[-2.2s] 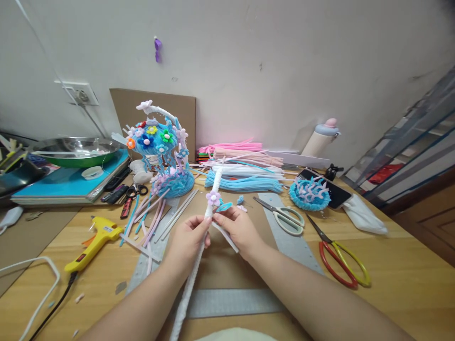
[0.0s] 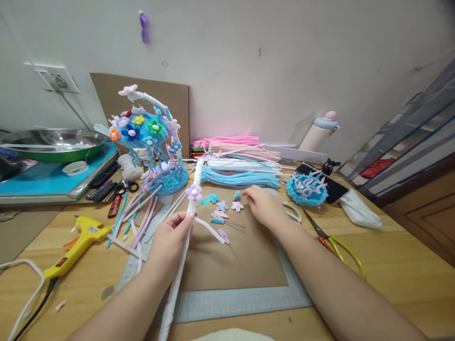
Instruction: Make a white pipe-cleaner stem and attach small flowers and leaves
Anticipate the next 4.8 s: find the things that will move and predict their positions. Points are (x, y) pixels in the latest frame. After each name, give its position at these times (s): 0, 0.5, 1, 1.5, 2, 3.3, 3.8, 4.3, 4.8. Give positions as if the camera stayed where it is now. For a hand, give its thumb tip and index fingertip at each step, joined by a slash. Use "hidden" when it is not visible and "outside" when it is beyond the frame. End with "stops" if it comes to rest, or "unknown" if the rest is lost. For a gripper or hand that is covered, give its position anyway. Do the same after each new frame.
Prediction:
white pipe-cleaner stem with purple flower and blue leaf: (187, 237) (192, 238) (191, 239) (191, 239) (192, 239) (192, 240) (194, 239) (194, 241) (193, 247)
pale pink pipe-cleaner flower: (237, 206) (236, 206) (241, 206) (239, 213) (238, 213) (242, 215) (243, 219) (202, 231) (187, 229)
left hand: (195, 213)/(194, 222) (201, 217)/(199, 226) (199, 217)/(198, 226) (200, 217)/(198, 226) (200, 217)/(199, 226) (200, 218)/(199, 226) (202, 219)/(201, 225) (202, 220)/(203, 224) (204, 227)/(202, 227)
right hand: (249, 198)/(244, 198) (237, 201)/(237, 198) (247, 203)/(242, 201) (242, 218)/(241, 207) (240, 210)/(240, 210) (249, 203)/(242, 204) (245, 217)/(247, 219) (211, 225)/(212, 229) (205, 230)/(199, 231)

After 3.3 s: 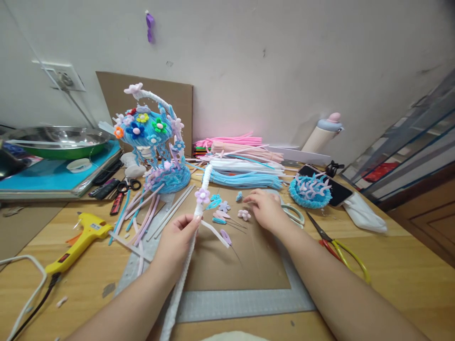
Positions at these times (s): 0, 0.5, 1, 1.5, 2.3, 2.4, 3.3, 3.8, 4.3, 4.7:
white pipe-cleaner stem with purple flower and blue leaf: (194, 239) (196, 238) (196, 240) (195, 246) (195, 244) (195, 244) (196, 245) (197, 245) (199, 244) (200, 248)
pale pink pipe-cleaner flower: (245, 215) (248, 219) (214, 227) (199, 224) (213, 218) (215, 218) (199, 214) (205, 213) (209, 215) (211, 217)
left hand: (203, 217)/(201, 225) (204, 218)/(203, 224) (205, 219)/(205, 224) (207, 226)/(205, 226) (204, 218)/(205, 225) (204, 218)/(205, 225) (206, 221)/(207, 226) (205, 219)/(206, 228) (208, 221)/(209, 225) (208, 223)/(203, 226)
right hand: (251, 203)/(244, 205) (247, 217)/(249, 219) (214, 224)/(215, 229) (208, 229)/(201, 230) (208, 234)/(209, 240) (207, 233)/(209, 237) (203, 232)/(199, 230) (208, 226)/(209, 224) (204, 221)/(207, 221) (204, 222)/(213, 226)

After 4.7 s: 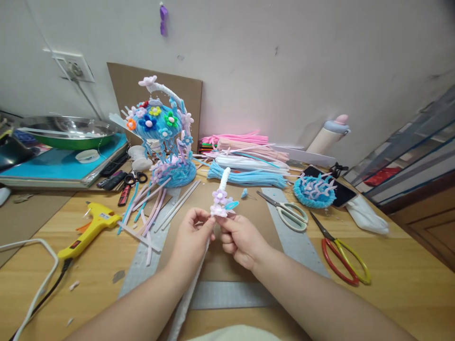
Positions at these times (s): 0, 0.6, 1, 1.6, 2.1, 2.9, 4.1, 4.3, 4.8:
pale pink pipe-cleaner flower: (219, 210) (230, 219) (234, 226) (234, 225) (213, 210) (209, 206) (217, 209) (218, 208) (214, 207)
left hand: (217, 216)/(211, 219) (224, 229)/(227, 225) (226, 231)/(229, 229) (225, 231)/(236, 213) (215, 211)/(215, 204) (211, 207)/(211, 200) (217, 217)/(216, 210) (218, 220)/(220, 211) (222, 218)/(217, 221)

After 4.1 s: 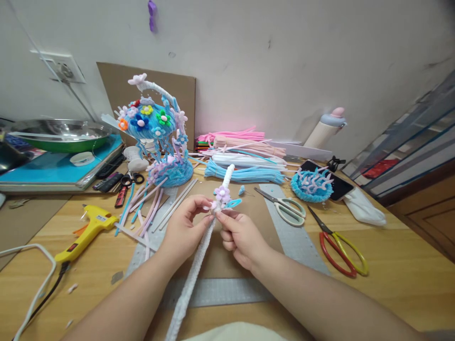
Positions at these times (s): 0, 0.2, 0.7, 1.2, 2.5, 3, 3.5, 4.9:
left hand: (212, 216)/(212, 209) (213, 218)/(215, 210) (218, 216)/(213, 219) (216, 219)/(213, 212) (218, 216)/(216, 214) (219, 215)/(215, 214) (219, 212)/(213, 220) (219, 222)/(218, 224)

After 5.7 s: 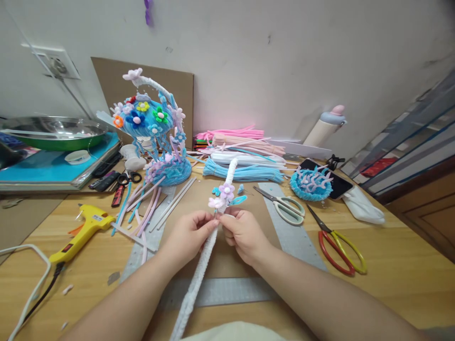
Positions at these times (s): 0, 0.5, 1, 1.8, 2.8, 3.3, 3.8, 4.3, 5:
white pipe-cleaner stem with purple flower and blue leaf: (211, 239) (207, 237) (208, 236) (209, 234) (208, 236) (202, 237) (196, 239) (207, 275) (190, 245)
pale pink pipe-cleaner flower: (217, 204) (215, 209) (213, 208) (210, 209) (215, 204) (214, 204) (211, 205) (240, 258) (204, 201)
left hand: (221, 220)/(213, 231) (217, 206)/(211, 214) (220, 210)/(214, 215) (216, 216)/(215, 212) (220, 220)/(222, 224) (216, 215)/(216, 220) (212, 214)/(209, 223) (235, 259)/(231, 272) (207, 220)/(209, 228)
right hand: (215, 214)/(222, 219) (211, 218)/(212, 221) (212, 216)/(212, 222) (212, 217)/(212, 218) (214, 214)/(216, 220) (215, 213)/(212, 219) (227, 235)/(231, 246) (198, 219)/(214, 220) (225, 233)/(230, 241)

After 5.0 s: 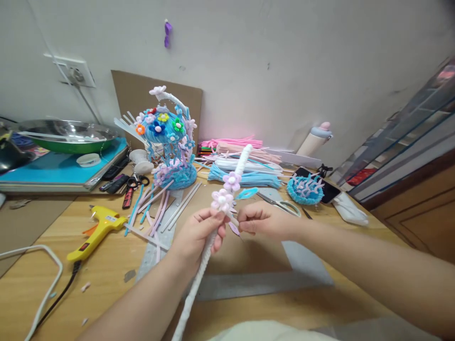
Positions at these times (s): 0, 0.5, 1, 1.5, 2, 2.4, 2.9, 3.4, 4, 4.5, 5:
white pipe-cleaner stem with purple flower and blue leaf: (212, 237) (217, 236) (237, 254) (226, 241) (216, 231) (217, 236) (244, 260) (256, 270) (235, 235) (211, 226) (212, 228)
pale pink pipe-cleaner flower: (222, 200) (231, 205) (263, 250) (234, 212) (224, 200) (231, 205) (265, 252) (277, 260) (250, 218) (215, 190) (216, 191)
left hand: (228, 214)/(227, 222) (234, 219)/(230, 229) (252, 255)/(248, 269) (239, 225)/(235, 236) (231, 219)/(229, 222) (230, 221)/(227, 226) (249, 264)/(250, 274) (266, 276)/(260, 288) (247, 235)/(237, 241) (225, 209)/(220, 201) (226, 211)/(223, 214)
right hand: (240, 227)/(244, 234) (239, 238)/(242, 253) (229, 232)/(239, 231) (243, 226)/(248, 232) (234, 216)/(237, 228) (238, 232)/(237, 237) (255, 242)/(261, 253) (261, 263)/(265, 266) (251, 227)/(248, 231) (223, 209)/(221, 220) (220, 212)/(222, 222)

